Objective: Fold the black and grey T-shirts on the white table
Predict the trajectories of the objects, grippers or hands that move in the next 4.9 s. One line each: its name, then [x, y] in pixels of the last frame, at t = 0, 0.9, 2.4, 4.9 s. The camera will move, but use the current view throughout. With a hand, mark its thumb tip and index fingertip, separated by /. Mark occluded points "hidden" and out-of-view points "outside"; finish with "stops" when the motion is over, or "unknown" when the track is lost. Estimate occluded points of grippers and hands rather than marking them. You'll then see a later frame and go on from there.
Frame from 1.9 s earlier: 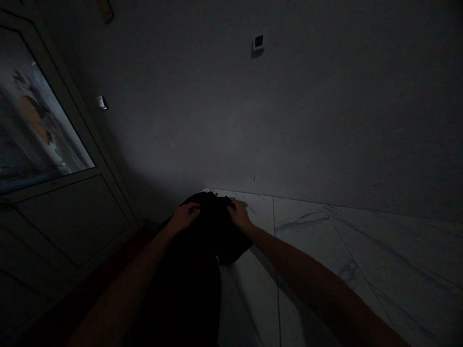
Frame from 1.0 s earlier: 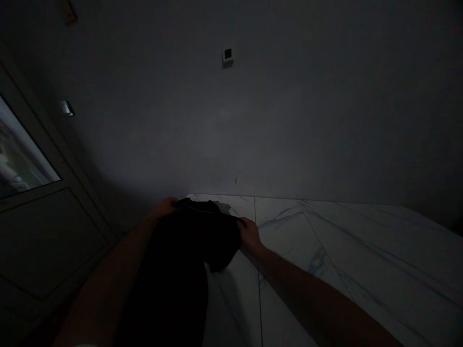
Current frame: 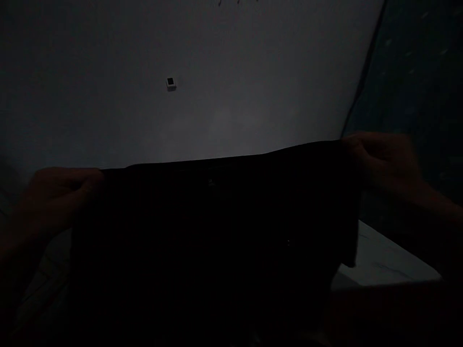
black T-shirt: [213, 265] [245, 248] [248, 259] hidden
left hand: [106, 175]/[91, 198] [210, 192]/[204, 197] [184, 206]/[180, 206] unknown
right hand: [349, 141]/[346, 162] [266, 190]/[269, 195] [300, 195]/[305, 197] unknown

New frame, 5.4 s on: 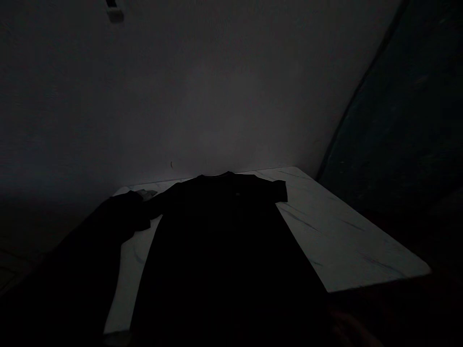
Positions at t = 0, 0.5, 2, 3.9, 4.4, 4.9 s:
black T-shirt: hidden [221, 246] [219, 232] [227, 247] [226, 250] [228, 245]

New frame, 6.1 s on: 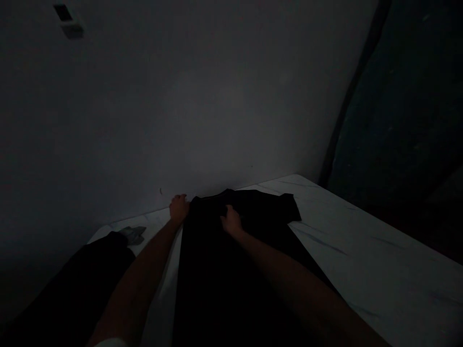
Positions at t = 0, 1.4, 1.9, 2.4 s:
black T-shirt: [239, 270] [252, 301] [249, 298] [246, 291]
left hand: [189, 203]/[187, 198] [217, 211]/[209, 211] [224, 213]/[215, 216] [228, 219]/[223, 212]

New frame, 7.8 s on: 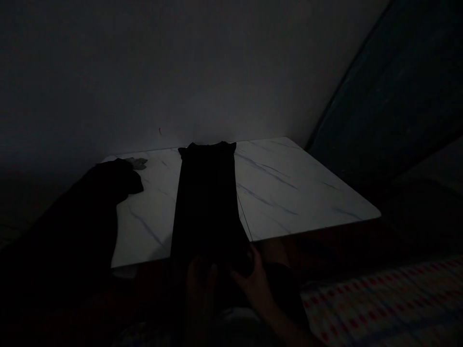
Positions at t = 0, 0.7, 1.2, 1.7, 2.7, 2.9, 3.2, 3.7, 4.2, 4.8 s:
black T-shirt: [207, 212] [206, 214] [211, 212] [213, 212] [212, 206] [212, 206] [214, 201] [215, 201] [212, 196] [214, 192]
left hand: [212, 265]/[201, 258] [237, 244]/[229, 236] [221, 270]/[215, 264] [188, 279]/[182, 276] [213, 198]/[214, 186] [222, 191]/[218, 180] [223, 197]/[221, 185] [222, 196]/[220, 184] [192, 154]/[189, 153] [189, 149]/[184, 150]
right hand: [232, 271]/[247, 245] [242, 259]/[255, 239] [264, 287]/[251, 275] [259, 283]/[253, 269] [212, 176]/[211, 174] [205, 156]/[205, 156] [205, 155]/[206, 152] [203, 151]/[204, 152] [226, 148]/[233, 145] [224, 148]/[225, 145]

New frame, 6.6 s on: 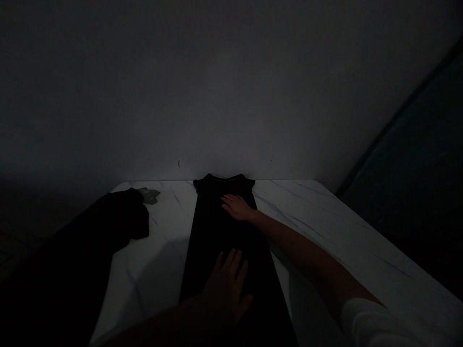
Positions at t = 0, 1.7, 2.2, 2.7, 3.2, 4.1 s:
black T-shirt: [229, 251] [228, 269] [229, 268] [231, 265] [224, 233] [227, 229]
right hand: [223, 204]/[221, 198] outside unknown

